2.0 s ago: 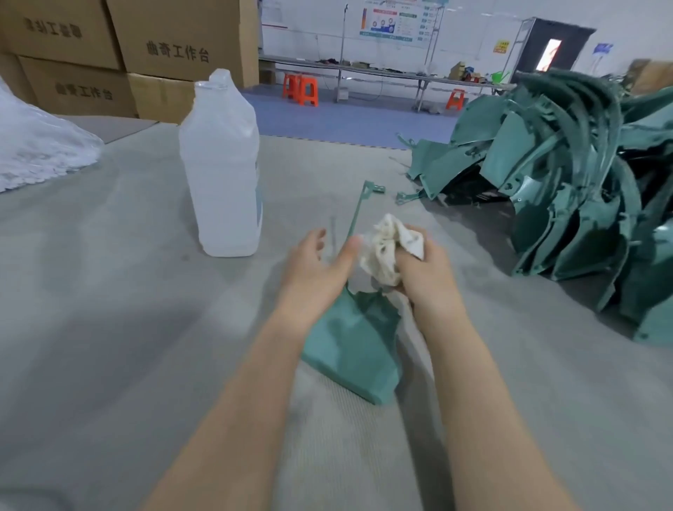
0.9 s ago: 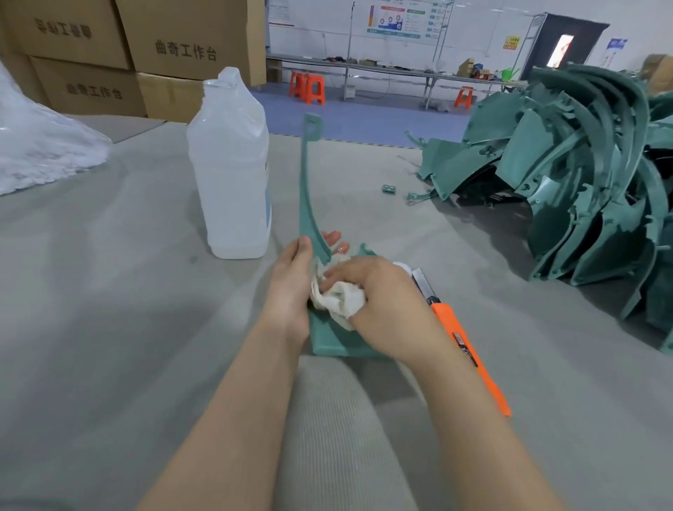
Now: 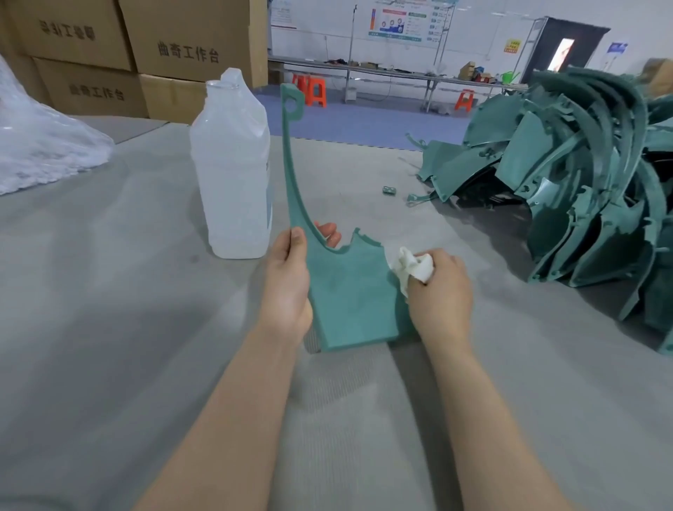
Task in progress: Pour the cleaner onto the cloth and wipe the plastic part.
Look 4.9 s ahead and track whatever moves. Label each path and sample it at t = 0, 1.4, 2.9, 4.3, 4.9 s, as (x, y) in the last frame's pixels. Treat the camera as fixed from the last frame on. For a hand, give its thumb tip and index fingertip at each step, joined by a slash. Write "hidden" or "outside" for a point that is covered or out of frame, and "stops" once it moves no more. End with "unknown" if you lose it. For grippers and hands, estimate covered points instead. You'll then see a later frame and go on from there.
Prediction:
green plastic part with long curved arm: (352, 292) (351, 345) (320, 294) (307, 285) (338, 234)
white cloth: (413, 269) (401, 255) (355, 219) (396, 241) (379, 228)
left hand: (301, 228)/(322, 230) (333, 245)/(325, 279) (349, 244)/(358, 250) (310, 238)/(318, 231) (307, 213)/(331, 210)
right hand: (418, 269)/(414, 259) (384, 238)/(380, 253) (346, 207)/(338, 220) (403, 245)/(407, 237) (360, 233)/(383, 216)

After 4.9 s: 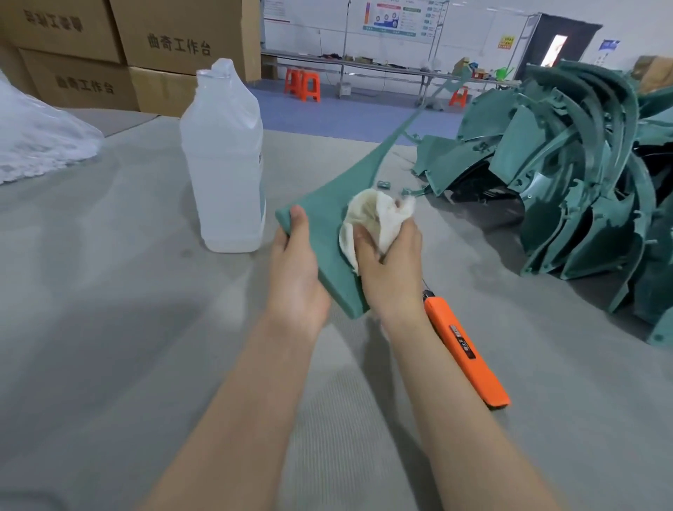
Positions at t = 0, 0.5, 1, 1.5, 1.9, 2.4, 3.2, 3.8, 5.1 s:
green plastic part with long curved arm: (331, 227) (360, 290) (347, 304) (349, 301) (346, 295) (334, 283) (395, 372) (361, 357) (300, 406)
white cloth: (373, 221) (404, 229) (353, 254) (357, 232) (363, 242) (366, 269) (478, 236) (389, 245) (463, 247)
left hand: (301, 206)/(324, 203) (350, 260)/(359, 253) (352, 270)/(361, 247) (354, 264)/(365, 243) (341, 257)/(348, 238) (323, 261)/(334, 248) (399, 322)/(420, 297) (363, 286)/(357, 284) (357, 268)/(362, 295)
right hand: (354, 226)/(377, 209) (390, 233)/(380, 232) (364, 260)/(361, 251) (359, 230)/(357, 231) (357, 235)/(360, 246) (371, 270)/(368, 270) (463, 226)/(462, 230) (369, 243)/(371, 269) (449, 229)/(440, 232)

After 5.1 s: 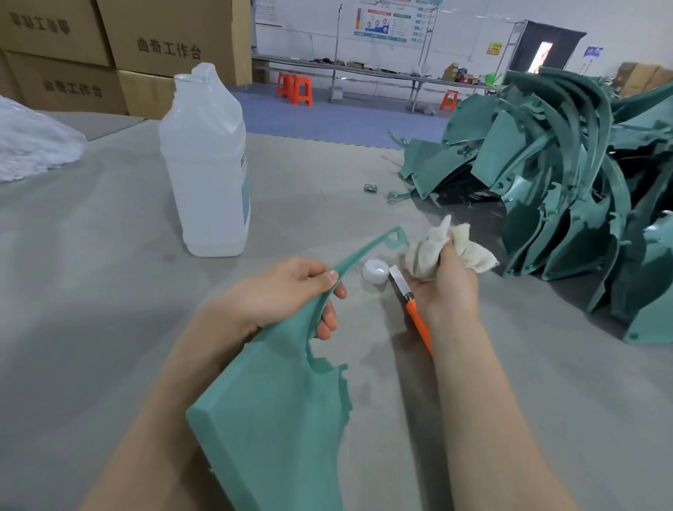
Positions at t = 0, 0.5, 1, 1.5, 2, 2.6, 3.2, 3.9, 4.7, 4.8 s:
green plastic part with long curved arm: (279, 411) (294, 406) (312, 321) (340, 286) (344, 299) (347, 269) (306, 228) (301, 195) (328, 206) (327, 207)
white cloth: (444, 250) (445, 244) (337, 249) (430, 240) (400, 234) (416, 234) (364, 244) (336, 261) (398, 238) (400, 234)
left hand: (338, 271)/(342, 298) (335, 257)/(340, 283) (245, 184)/(275, 210) (318, 245)/(316, 238) (328, 249)/(327, 248) (315, 225)/(307, 231) (276, 218)/(293, 208) (284, 213)/(292, 199) (299, 213)/(299, 195) (297, 214)/(299, 197)
right hand: (430, 232)/(421, 235) (430, 232)/(414, 248) (316, 264)/(317, 245) (403, 245)/(401, 240) (362, 247)/(352, 247) (402, 208)/(377, 235) (360, 268)/(358, 229) (327, 250)/(315, 248) (376, 231)/(373, 220) (374, 233)/(372, 220)

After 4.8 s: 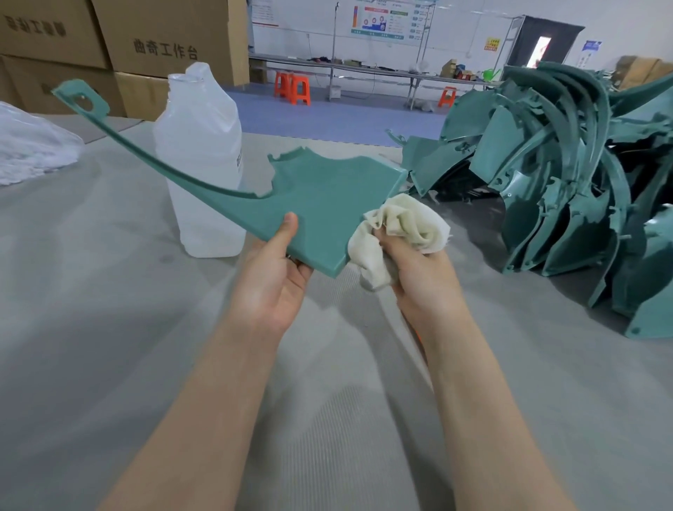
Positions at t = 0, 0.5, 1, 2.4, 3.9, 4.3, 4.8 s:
green plastic part with long curved arm: (324, 205) (326, 206) (317, 202) (287, 192) (333, 288) (326, 255) (329, 233)
white cloth: (397, 232) (433, 248) (380, 234) (368, 256) (352, 236) (360, 235) (309, 294)
left hand: (294, 213)/(296, 196) (297, 213)/(302, 197) (289, 210)/(295, 192) (319, 186)/(337, 192) (328, 223)/(361, 236) (292, 207)/(352, 222) (300, 221)/(338, 227)
right hand: (372, 231)/(369, 218) (411, 254)/(411, 245) (369, 225)/(355, 220) (349, 262)/(360, 270) (353, 249)/(350, 223) (365, 260)/(364, 221) (335, 303)/(306, 289)

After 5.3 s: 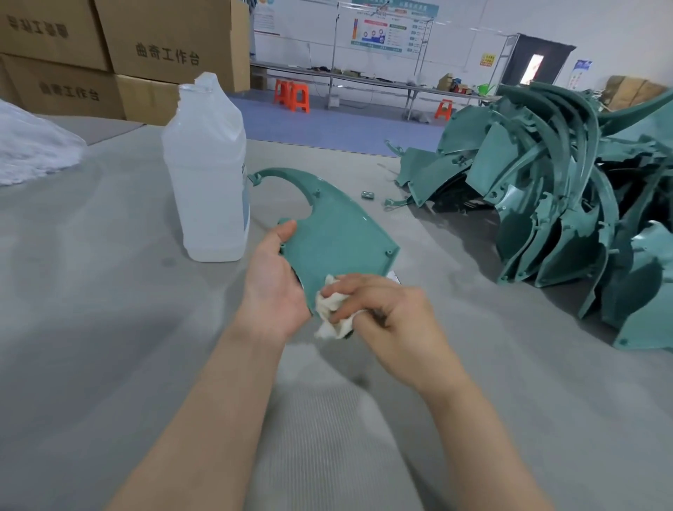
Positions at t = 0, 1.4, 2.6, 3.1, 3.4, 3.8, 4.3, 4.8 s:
green plastic part with long curved arm: (336, 242) (331, 302) (357, 276) (345, 231) (324, 238) (310, 234) (308, 230) (320, 260)
white cloth: (333, 311) (370, 238) (445, 248) (401, 268) (431, 276) (442, 278) (424, 279) (371, 210)
left hand: (299, 221)/(334, 228) (328, 259)/(347, 273) (311, 206)/(347, 243) (333, 209)/(346, 206) (300, 205)/(322, 199) (269, 198)/(294, 204) (272, 195)/(290, 201) (321, 210)/(332, 222)
right hand: (360, 314)/(333, 319) (386, 236)/(377, 206) (440, 240)/(432, 245) (387, 248)/(382, 249) (419, 258)/(420, 265) (434, 252)/(440, 262) (437, 253)/(412, 268) (374, 220)/(387, 182)

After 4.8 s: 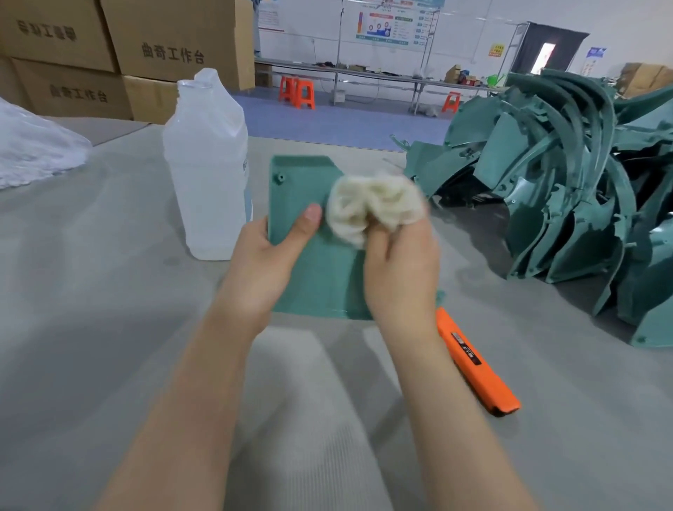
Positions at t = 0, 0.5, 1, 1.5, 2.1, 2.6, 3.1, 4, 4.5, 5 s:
green plastic part with long curved arm: (321, 258) (314, 242) (342, 242) (362, 240) (344, 195) (334, 235) (353, 234) (348, 318) (355, 245) (365, 266)
white cloth: (373, 205) (417, 241) (384, 218) (416, 266) (321, 209) (367, 214) (339, 209) (381, 261) (424, 217) (403, 225)
left hand: (321, 206)/(333, 218) (288, 200)/(309, 210) (351, 261)/(358, 243) (350, 235)/(359, 228) (327, 216)/(350, 209) (332, 220)/(359, 229) (317, 211)/(355, 227) (322, 244)/(345, 265) (349, 242)/(356, 243) (365, 261)/(364, 274)
right hand: (376, 216)/(390, 176) (424, 241)/(418, 224) (361, 221)/(348, 218) (423, 223)/(393, 233) (339, 247)/(328, 201) (374, 233)/(358, 203) (312, 251)/(314, 217) (348, 256)/(362, 265) (452, 194)/(454, 171) (430, 218)/(407, 229)

